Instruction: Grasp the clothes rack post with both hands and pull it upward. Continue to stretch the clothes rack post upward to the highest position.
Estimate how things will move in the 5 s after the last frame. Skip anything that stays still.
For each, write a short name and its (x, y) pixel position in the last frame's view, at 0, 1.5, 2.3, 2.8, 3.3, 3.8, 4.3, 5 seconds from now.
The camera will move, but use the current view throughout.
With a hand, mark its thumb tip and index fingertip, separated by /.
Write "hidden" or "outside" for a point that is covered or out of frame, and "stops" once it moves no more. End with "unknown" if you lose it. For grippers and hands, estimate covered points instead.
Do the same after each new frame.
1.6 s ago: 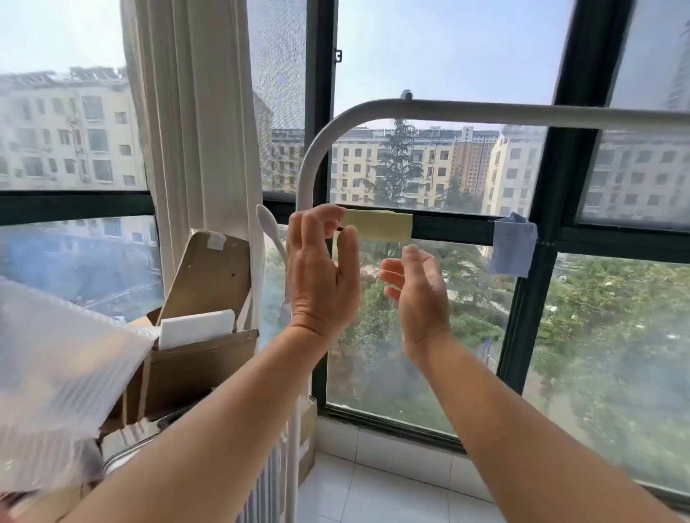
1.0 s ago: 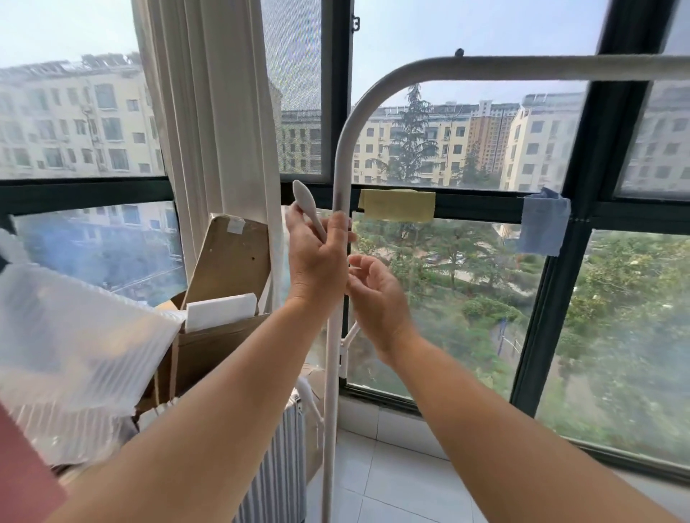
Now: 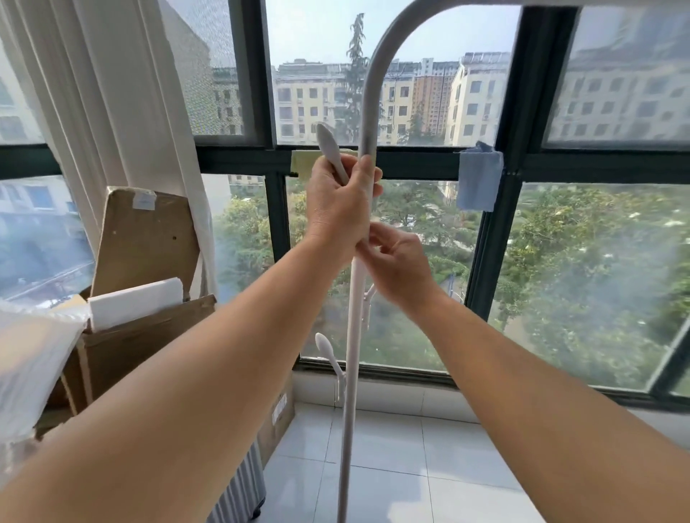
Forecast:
white metal clothes rack: (357, 275) (509, 246) (634, 254) outside outside outside outside outside
left hand: (367, 157)/(361, 165) (538, 155)/(544, 161) (680, 153)/outside outside outside outside outside outside
right hand: (351, 235)/(345, 233) (495, 259)/(509, 250) (610, 272)/(624, 261) outside outside outside outside outside

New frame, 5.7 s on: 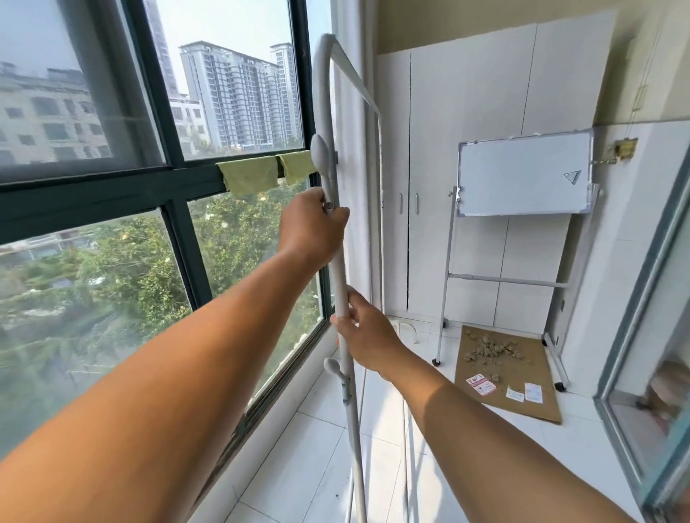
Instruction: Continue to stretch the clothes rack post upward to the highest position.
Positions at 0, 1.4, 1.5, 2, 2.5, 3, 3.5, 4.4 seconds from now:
white metal clothes rack: (340, 289) (342, 241) (338, 239) (310, 241) (284, 239) (252, 239) (224, 238) (218, 239)
left hand: (342, 207)/(335, 215) (346, 192)/(339, 182) (343, 192)/(337, 183) (312, 193)/(305, 180) (283, 191)/(281, 181) (247, 194)/(245, 182) (216, 192)/(216, 182) (211, 194)/(212, 186)
right hand: (334, 314)/(331, 287) (340, 257)/(338, 259) (337, 256)/(334, 258) (310, 257)/(304, 258) (285, 256)/(279, 257) (252, 254)/(251, 255) (224, 251)/(225, 252) (219, 253)/(221, 252)

